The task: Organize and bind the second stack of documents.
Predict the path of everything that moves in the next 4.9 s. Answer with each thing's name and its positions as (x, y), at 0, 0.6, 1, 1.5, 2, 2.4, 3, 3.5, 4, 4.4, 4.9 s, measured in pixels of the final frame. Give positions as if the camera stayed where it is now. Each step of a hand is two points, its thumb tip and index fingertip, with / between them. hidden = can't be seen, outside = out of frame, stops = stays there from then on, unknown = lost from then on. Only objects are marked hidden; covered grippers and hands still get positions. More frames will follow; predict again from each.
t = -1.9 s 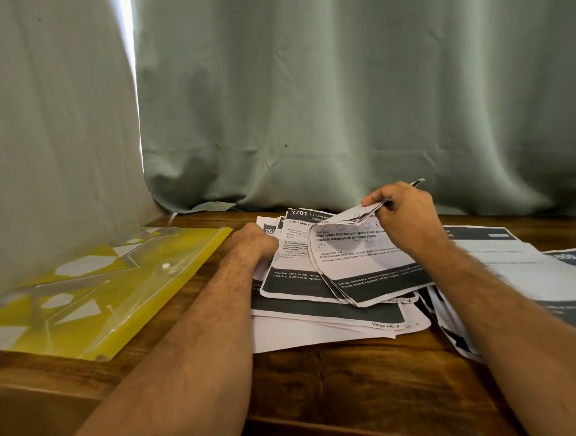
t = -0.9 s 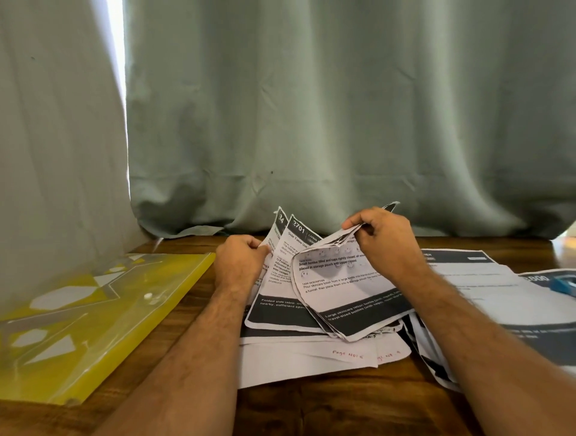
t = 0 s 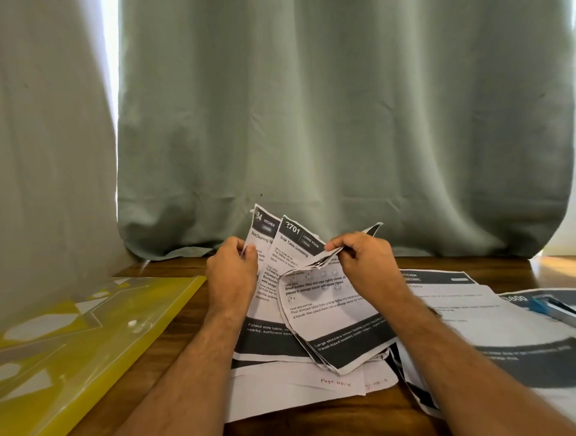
stack of printed pages headed Dressing Table: (333, 310) (320, 247) (320, 172) (368, 319) (362, 354) (361, 350) (345, 350) (329, 343) (377, 344) (496, 312) (488, 332)
printed sheet headed 34 Kitchen: (261, 279) (279, 157) (251, 168) (295, 350) (293, 369) (292, 367) (281, 373) hidden hidden hidden hidden
printed sheet headed 2701 Living Room: (290, 265) (319, 310) stops
left hand: (250, 242)/(249, 251) (254, 172)/(254, 172) (264, 86)/(279, 82) (311, 252)/(325, 253) (309, 277)/(314, 276) (310, 264)/(313, 260) (324, 286)/(321, 275) (323, 276)/(321, 270) (335, 257)/(350, 268) (369, 268)/(374, 268) (404, 296)/(390, 284)
right hand: (339, 246)/(326, 247) (329, 166)/(310, 163) (341, 59)/(328, 56) (337, 213)/(336, 215) (330, 259)/(329, 258) (334, 258)/(330, 253) (332, 264)/(333, 253) unknown

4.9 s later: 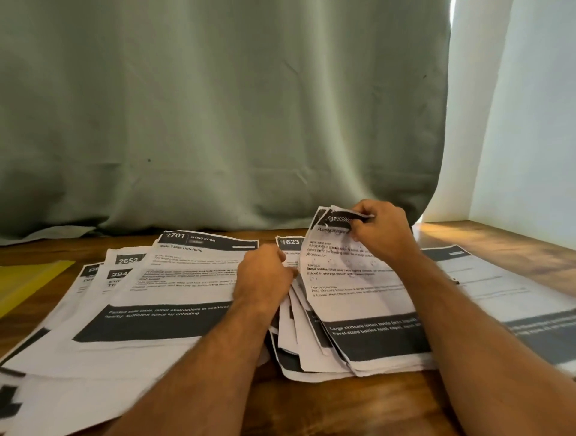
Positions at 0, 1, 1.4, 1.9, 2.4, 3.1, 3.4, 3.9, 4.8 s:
stack of printed pages headed Dressing Table: (364, 292) (363, 303) (355, 295) (349, 297) (335, 281) (276, 250) (234, 287) (230, 322) (218, 334)
printed sheet headed 2701 Living Room: (176, 283) (176, 283) (176, 283) (176, 283) (176, 283) (176, 283) (176, 283) (157, 266) (163, 239)
printed sheet headed 1623 Kitchen: (292, 256) (297, 250) (298, 231) (304, 215) (305, 181) hidden hidden hidden hidden
left hand: (296, 265)/(285, 255) (301, 258)/(291, 267) (285, 247)/(287, 251) (271, 226)/(281, 227) (283, 218)/(289, 224) (223, 200)/(228, 180) (144, 219)/(180, 220) (175, 277)/(146, 268) (141, 246)/(142, 240)
right hand: (357, 224)/(349, 224) (355, 234)/(351, 233) (349, 227)/(341, 225) (342, 213)/(344, 211) (337, 198)/(330, 181) (244, 141)/(252, 136) (209, 187)/(215, 185) (227, 258)/(213, 257) (199, 260)/(188, 259)

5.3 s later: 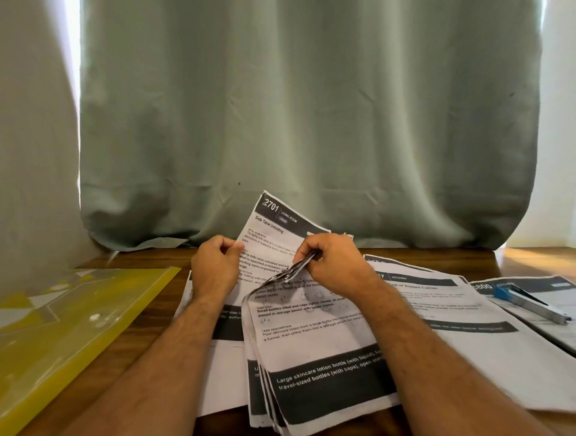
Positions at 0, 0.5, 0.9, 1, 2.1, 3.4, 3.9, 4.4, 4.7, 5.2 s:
stack of printed pages headed Dressing Table: (313, 342) (305, 280) (285, 266) (293, 260) (282, 232) (312, 222) (309, 208) (312, 218) (312, 217) (317, 216)
printed sheet headed 2701 Living Room: (270, 252) (245, 246) (243, 202) (236, 209) hidden hidden hidden hidden hidden hidden
left hand: (239, 242)/(238, 250) (237, 236)/(244, 240) (235, 225)/(245, 233) (235, 225)/(243, 228) (238, 226)/(238, 218) (283, 238)/(291, 233) (282, 225)/(278, 214) (288, 213)/(282, 210) (294, 224)/(285, 217) (272, 198)/(248, 166)
right hand: (309, 262)/(295, 264) (314, 208)/(301, 205) (302, 200)/(294, 191) (311, 199)/(301, 189) (324, 224)/(330, 220) (346, 229)/(349, 219) (340, 226)/(340, 220) (354, 210)/(350, 212) (348, 208)/(349, 210) (372, 195)/(392, 167)

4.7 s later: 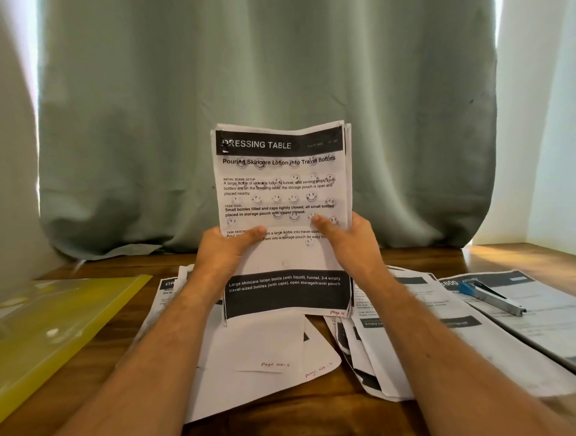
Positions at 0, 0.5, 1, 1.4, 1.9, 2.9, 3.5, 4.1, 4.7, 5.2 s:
stack of printed pages headed Dressing Table: (284, 220) (287, 220) (280, 210) (282, 220) (282, 218) (277, 220) (280, 222) (286, 253) (298, 291) (336, 310)
left hand: (266, 228)/(258, 221) (241, 202)/(216, 170) (221, 193)/(194, 154) (223, 195)/(198, 155) (227, 194)/(186, 164) (236, 210)/(236, 206) (249, 219)/(252, 216) (254, 244)/(264, 242) (271, 283)/(275, 285) (304, 289)/(309, 292)
right hand: (318, 211)/(321, 213) (341, 198)/(360, 170) (341, 189)/(364, 153) (337, 190)/(365, 153) (341, 187)/(359, 159) (313, 201)/(322, 196) (307, 212)/(317, 201) (329, 216)/(322, 220) (337, 234)/(337, 252) (385, 239)/(380, 246)

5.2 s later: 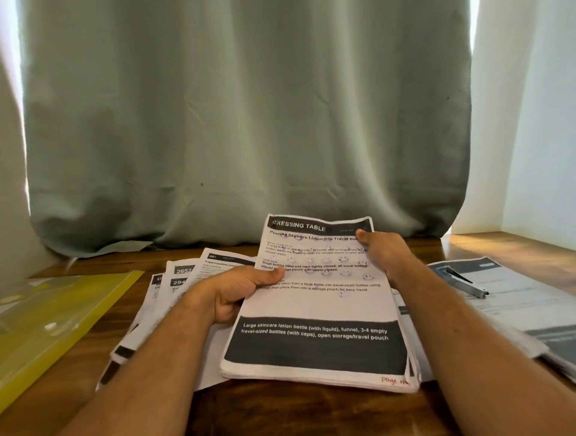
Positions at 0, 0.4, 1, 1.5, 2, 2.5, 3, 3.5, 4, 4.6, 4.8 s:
stack of printed pages headed Dressing Table: (320, 297) (344, 309) (342, 314) (362, 326) (371, 331) (374, 332) (374, 333) (375, 329) (375, 328) (366, 324) (365, 323)
blue and silver stapler: (463, 282) (463, 282) (463, 282) (463, 282) (463, 282) (463, 282) (458, 272) (425, 231) (420, 233) (407, 252) (406, 258)
left hand: (288, 278)/(293, 281) (319, 289)/(323, 290) (320, 244)/(311, 225) (367, 248)/(390, 246) (368, 255)/(391, 230) (384, 246)/(390, 246) (393, 248)/(394, 248) (389, 235)/(388, 243) (383, 233)/(385, 230) (381, 233)/(378, 234) (383, 234)/(381, 234)
right hand: (364, 231)/(361, 237) (399, 245)/(396, 259) (391, 244)/(390, 256) (387, 246)/(383, 253) (387, 243)/(381, 250) (418, 247)/(425, 251) (438, 273)/(455, 264) (413, 235)/(411, 235) (397, 232)/(398, 243) (387, 254)/(398, 246) (385, 262)/(394, 252)

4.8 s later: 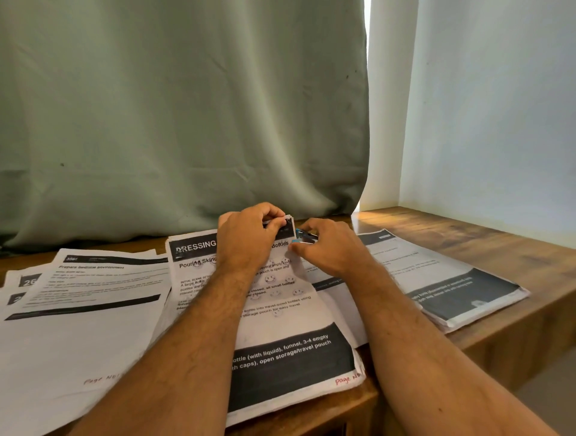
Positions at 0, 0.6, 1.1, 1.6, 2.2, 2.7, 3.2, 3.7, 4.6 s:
stack of printed pages headed Dressing Table: (268, 310) (269, 314) (269, 315) (269, 315) (270, 317) (271, 317) (273, 307) (269, 263) (259, 245)
blue and silver stapler: (308, 236) (304, 233) (303, 235) (303, 234) (316, 221) (312, 246) hidden hidden hidden
left hand: (283, 214)/(282, 214) (292, 223)/(292, 223) (285, 227)/(293, 222) (287, 225)/(294, 221) (286, 218)/(292, 214) (295, 222)/(293, 227) (275, 201)/(276, 206) (229, 217)/(207, 227) (217, 237)/(223, 236)
right hand: (288, 243)/(298, 232) (284, 237)/(294, 228) (288, 238)/(295, 231) (288, 235)/(292, 230) (313, 219)/(312, 225) (300, 260)/(304, 241) (285, 235)/(281, 241) (309, 225)/(308, 226) (307, 236)/(306, 237)

